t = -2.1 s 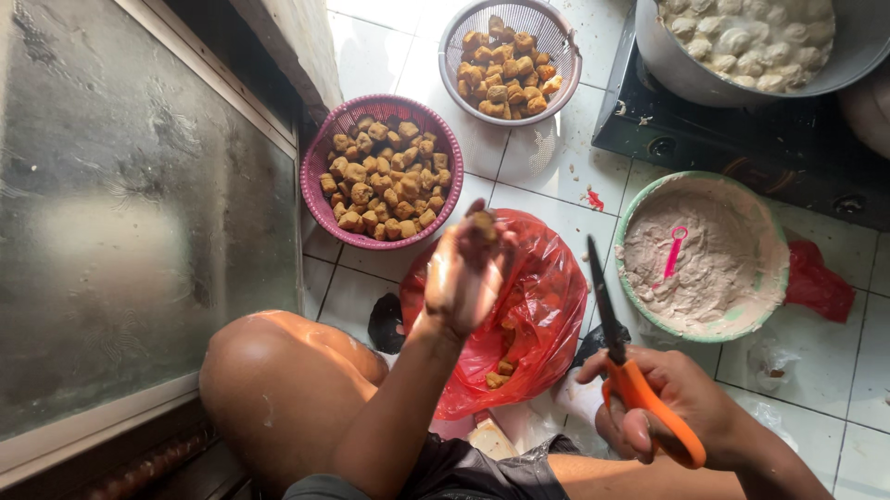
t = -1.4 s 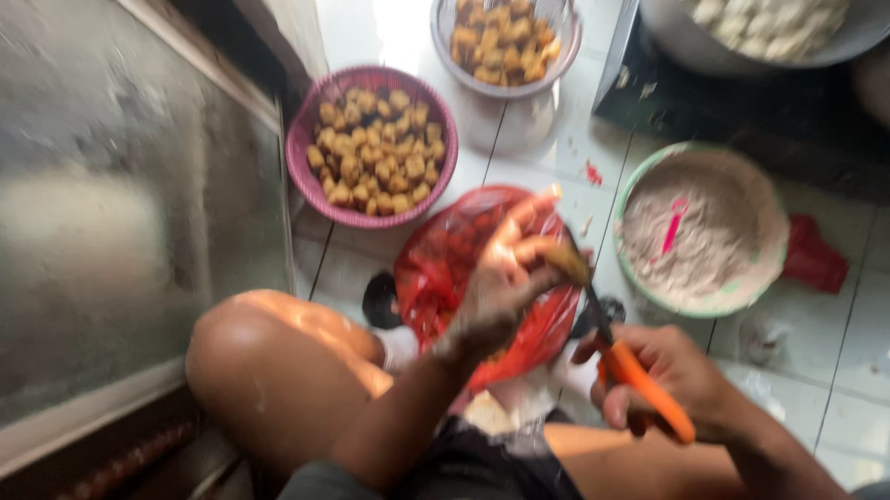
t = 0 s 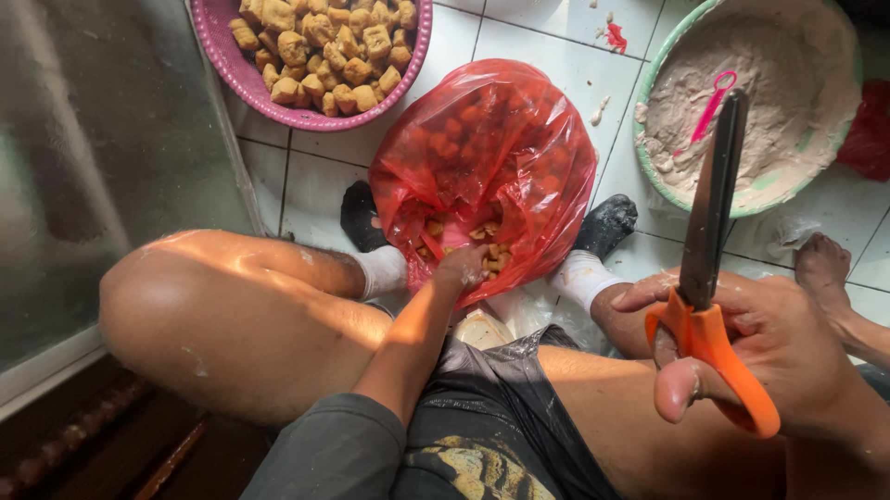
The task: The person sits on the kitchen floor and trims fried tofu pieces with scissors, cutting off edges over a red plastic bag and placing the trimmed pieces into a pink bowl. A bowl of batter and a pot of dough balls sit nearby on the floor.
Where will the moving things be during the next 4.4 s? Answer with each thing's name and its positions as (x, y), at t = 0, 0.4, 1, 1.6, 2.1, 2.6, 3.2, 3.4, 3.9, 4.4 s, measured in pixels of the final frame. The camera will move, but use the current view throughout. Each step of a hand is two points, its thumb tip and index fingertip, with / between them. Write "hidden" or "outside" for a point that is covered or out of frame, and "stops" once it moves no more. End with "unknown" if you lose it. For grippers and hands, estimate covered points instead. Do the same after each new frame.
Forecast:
orange-handled scissors: (694, 306) (686, 273) (713, 226) (650, 288) (632, 313) (632, 270) (584, 325) (591, 318) (689, 272) (717, 256)
small handful of fried tofu: hidden (540, 222) (628, 249) (559, 145) (582, 198) (446, 120) (518, 151) (560, 214) hidden hidden
left hand: (499, 274)/(492, 241) (549, 220)/(554, 218) (638, 271)/(638, 226) (561, 160)/(585, 126) (592, 212)/(601, 183) (424, 71)/(458, 59) (485, 159)/(534, 126) (543, 225)/(557, 193) (446, 136)/(458, 144) (458, 205)/(449, 173)
right hand: (667, 387)/(633, 304) (639, 329)/(636, 266) (659, 258)/(658, 247) (667, 377)/(592, 282) (667, 417)/(574, 313) (613, 335)/(597, 279) (651, 436)/(539, 332) (603, 419)/(568, 341) (668, 348)/(637, 290) (701, 321)/(665, 259)

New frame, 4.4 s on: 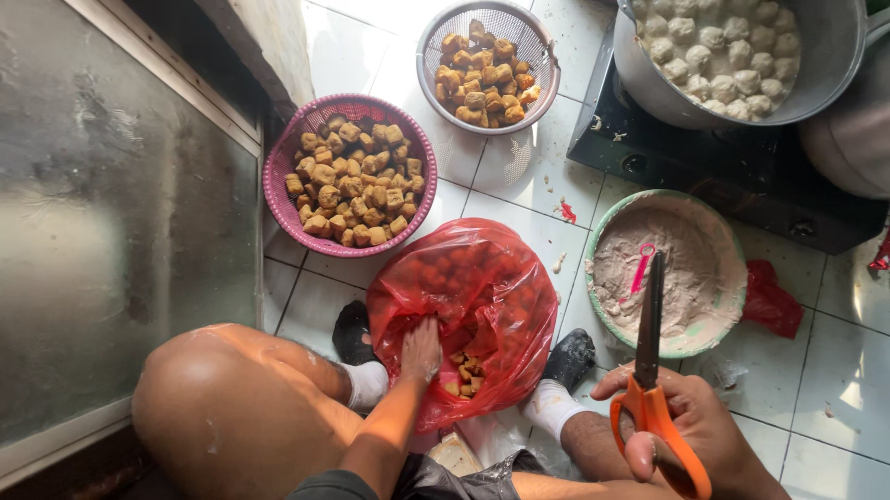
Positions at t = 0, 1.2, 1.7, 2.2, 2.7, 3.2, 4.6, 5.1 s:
orange-handled scissors: (645, 389) (604, 394) (579, 423) (612, 383) (629, 359) (623, 359) (582, 398) (621, 352)
handful of fried tofu pieces: hidden (506, 329) (517, 292) (448, 251) (569, 371) (564, 385) (467, 262) (551, 367)
left hand: (439, 337)/(434, 308) (518, 333)/(508, 327) (526, 296)/(542, 289) (451, 244)/(469, 241) (550, 350)/(585, 323) (550, 358)/(572, 356) (459, 266)/(476, 253) (567, 373)/(587, 317)
right hand: (638, 443)/(610, 392) (590, 463)/(572, 393) (579, 486)/(535, 434) (584, 436)/(582, 397) (584, 395)/(593, 371) (590, 388)/(594, 375) (568, 457)/(554, 413) (585, 379)/(587, 371)

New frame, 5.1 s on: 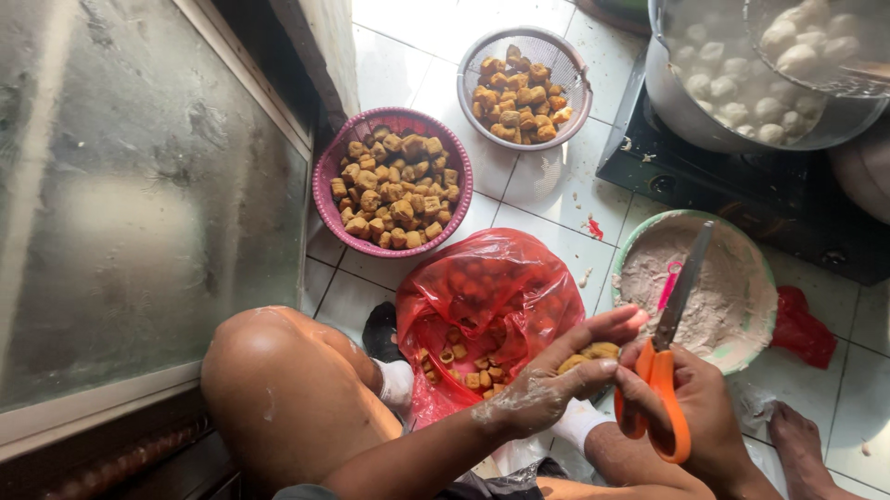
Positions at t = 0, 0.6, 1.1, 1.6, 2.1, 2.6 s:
orange-handled scissors: (658, 351) (633, 364) (588, 398) (605, 370) (561, 383) (568, 369)
handful of fried tofu pieces: (591, 358) (550, 287) (545, 294) (461, 247) (507, 254) (524, 268)
left hand: (608, 363)/(627, 313) (542, 287)/(558, 267) (544, 298)/(557, 284) (454, 220)/(465, 207) (485, 249)/(513, 245) (518, 276)/(536, 277)
right hand: (622, 375)/(622, 369) (614, 408)/(594, 378) (620, 459)/(555, 422) (596, 417)/(586, 386) (579, 432)/(532, 405) (569, 424)/(559, 394)

